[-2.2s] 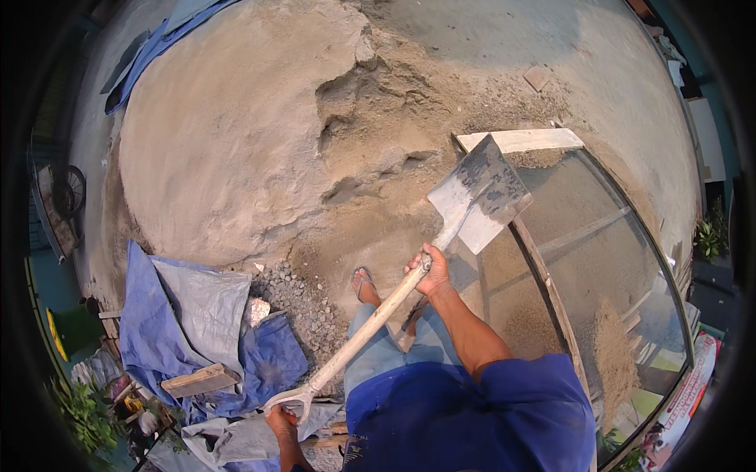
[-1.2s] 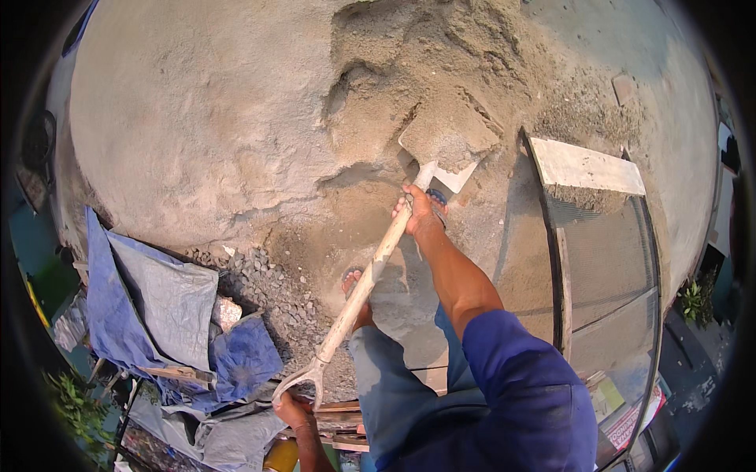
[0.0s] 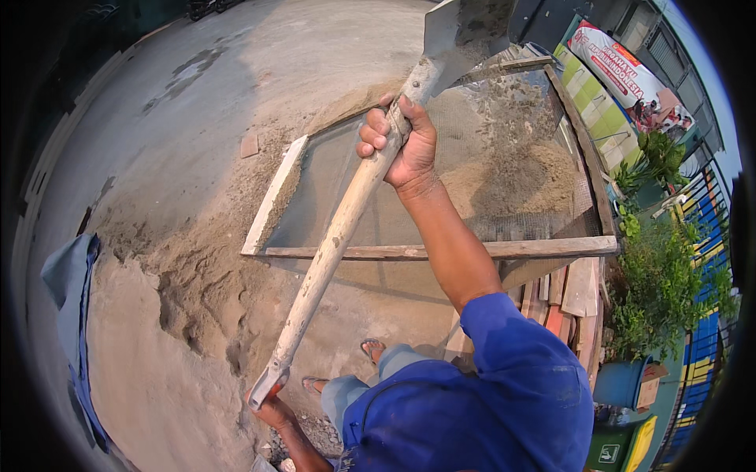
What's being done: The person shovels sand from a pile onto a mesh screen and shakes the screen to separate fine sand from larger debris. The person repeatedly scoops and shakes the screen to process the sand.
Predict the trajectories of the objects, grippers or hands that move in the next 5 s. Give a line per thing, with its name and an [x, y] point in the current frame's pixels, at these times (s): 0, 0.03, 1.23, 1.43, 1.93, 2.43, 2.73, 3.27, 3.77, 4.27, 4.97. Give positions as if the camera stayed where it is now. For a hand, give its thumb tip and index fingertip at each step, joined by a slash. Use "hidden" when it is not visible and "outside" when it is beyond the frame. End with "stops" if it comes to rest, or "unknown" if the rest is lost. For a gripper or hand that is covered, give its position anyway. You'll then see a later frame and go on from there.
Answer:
shovel with wooden D-grip handle: [360, 195] [349, 203] [280, 362] [282, 366] [294, 389] [367, 271] [403, 168] [314, 357] [324, 399] [275, 330] [306, 403]
left hand: [259, 389]/[259, 385] [259, 393]/[259, 389] [344, 438]/[345, 437] [346, 452]/[349, 452] outside [279, 436]/[278, 434] [274, 376]/[272, 371] outside outside [314, 409]/[315, 409] outside
right hand: [405, 104]/[389, 107] [392, 106]/[376, 110] [257, 342]/[263, 341] [263, 346]/[269, 345] [266, 356]/[272, 359] [391, 198]/[387, 205] [457, 83]/[441, 84] [285, 314]/[290, 316] [295, 368]/[305, 379] [261, 300]/[269, 309] [285, 376]/[296, 385]

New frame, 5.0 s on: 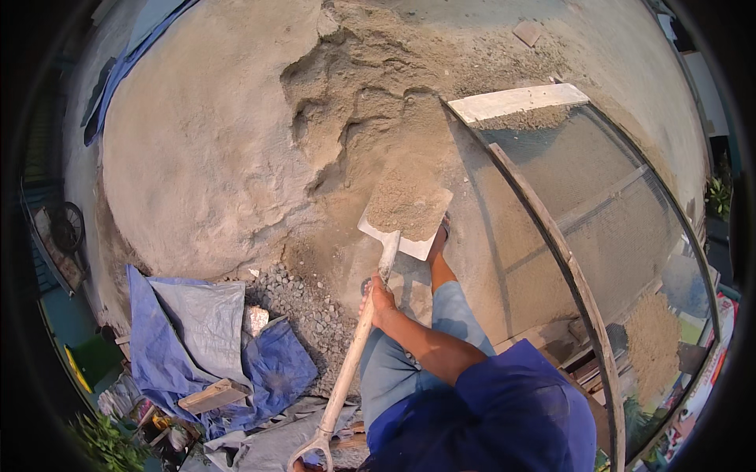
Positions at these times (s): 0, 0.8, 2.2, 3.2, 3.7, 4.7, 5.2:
shovel with wooden D-grip handle: [366, 319] [557, 362] [368, 320] [333, 239] [459, 270] [479, 299] [394, 333]
left hand: [296, 458]/[308, 466] [316, 433]/[324, 434] [358, 462]/[362, 461] [345, 412]/[350, 410] [254, 380]/[256, 378] [319, 411]/[318, 409] outside
right hand: [376, 273]/[370, 287] [633, 343]/[609, 342] [346, 263]/[354, 272] [309, 177]/[317, 181] [531, 215]/[522, 223] [544, 214]/[539, 223] [370, 295]/[376, 296]

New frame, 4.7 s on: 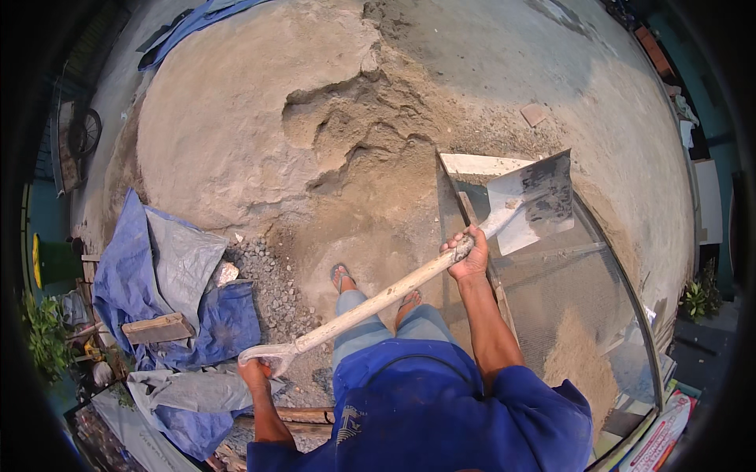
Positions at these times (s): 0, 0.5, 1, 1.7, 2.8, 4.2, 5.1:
shovel with wooden D-grip handle: [413, 281] [341, 321] [336, 220] [393, 275] [421, 288] [340, 276] [542, 356]
left hand: [258, 354]/[257, 352] [309, 457]/[307, 459] [309, 339]/[312, 342] [223, 340]/[220, 338] [263, 354]/[262, 354] [273, 396]/[274, 398] [324, 276]/[324, 274]
right hand: [473, 227]/[469, 233] [332, 280]/[335, 284] [331, 183]/[335, 187] [442, 237]/[439, 242] [482, 237]/[477, 245] [344, 228]/[350, 233] [601, 364]/[595, 363]

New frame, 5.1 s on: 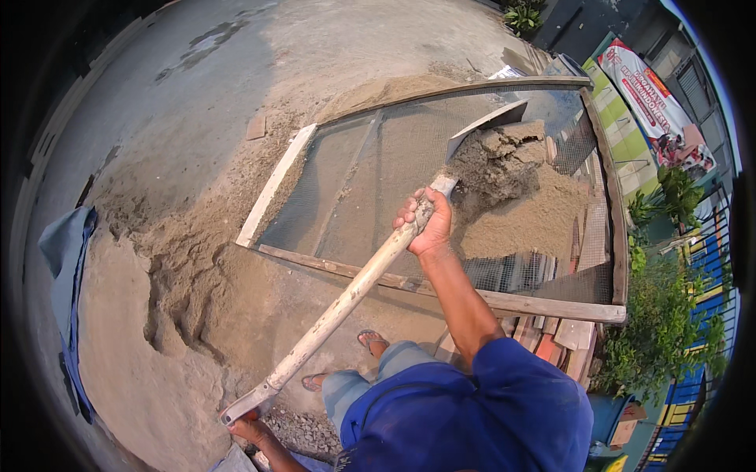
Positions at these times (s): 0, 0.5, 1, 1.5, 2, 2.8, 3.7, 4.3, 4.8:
shovel with wooden D-grip handle: [378, 264] [297, 281] [307, 408] [306, 397] [290, 399] [321, 311] [207, 389] [165, 406] [183, 322]
left hand: [233, 409]/[233, 407] [257, 448]/[254, 444] outside [407, 454]/[410, 452] [395, 470]/[395, 467] [264, 455]/[265, 454] unknown
right hand: [424, 189]/[419, 197] [305, 182]/[305, 191] [265, 384]/[272, 383] [281, 397]/[286, 394] [259, 385]/[265, 382] [330, 241]/[331, 249] [221, 268]/[214, 284] [278, 344]/[279, 341] [451, 342]/[449, 344]

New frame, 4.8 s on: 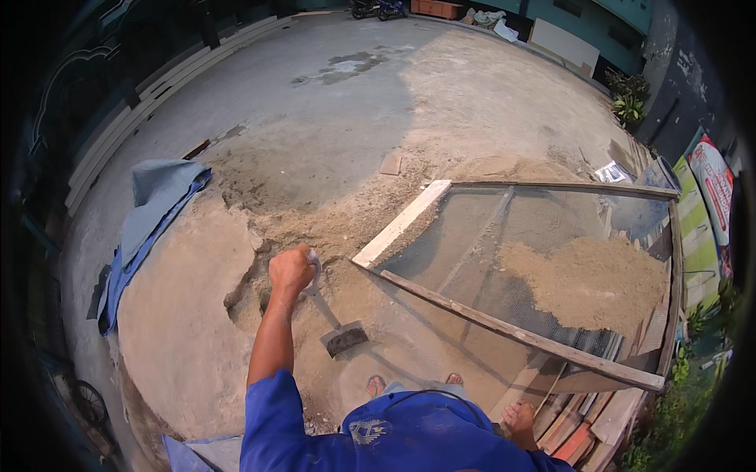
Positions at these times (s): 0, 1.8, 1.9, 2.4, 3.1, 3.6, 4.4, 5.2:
shovel with wooden D-grip handle: [324, 309] [379, 339] [379, 339] [384, 339] [373, 335] [346, 326] [325, 328] [320, 322]
left hand: [306, 264]/[302, 260] [325, 325]/[321, 327] [324, 330]/[319, 332] [324, 330]/[319, 334] [309, 321]/[302, 324] [268, 300]/[265, 300] [240, 305]/[240, 304] [237, 315]/[234, 314]
right hand: [521, 397]/[516, 400] [588, 306]/[567, 296] [585, 300]/[564, 289] [573, 289]/[552, 280] [550, 322]/[533, 312] [516, 289]/[498, 274] [496, 276]/[477, 266] [416, 374]/[414, 382]

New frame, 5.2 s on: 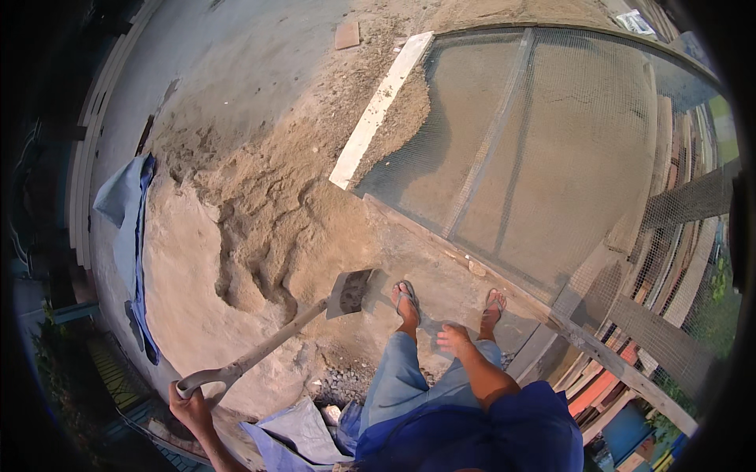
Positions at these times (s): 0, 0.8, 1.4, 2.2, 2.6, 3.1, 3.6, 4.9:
shovel with wooden D-grip handle: [289, 330] [234, 346] [140, 252] [157, 142] [176, 154] [206, 259] [262, 319] [320, 361]
left hand: [191, 385]/[188, 387] [199, 394]/[195, 394] [94, 308]/[95, 303] [150, 178]/[149, 180] [162, 199]/[160, 192] [177, 391]/[182, 389] [361, 439]/[363, 442] [405, 465]/[406, 464]
right hand: [443, 321]/[444, 324] [343, 323]/[349, 322] [333, 223]/[339, 228] [213, 179]/[220, 200] [206, 151]/[192, 179] [239, 136]/[235, 156] [220, 258]/[226, 259] [293, 340]/[299, 337]

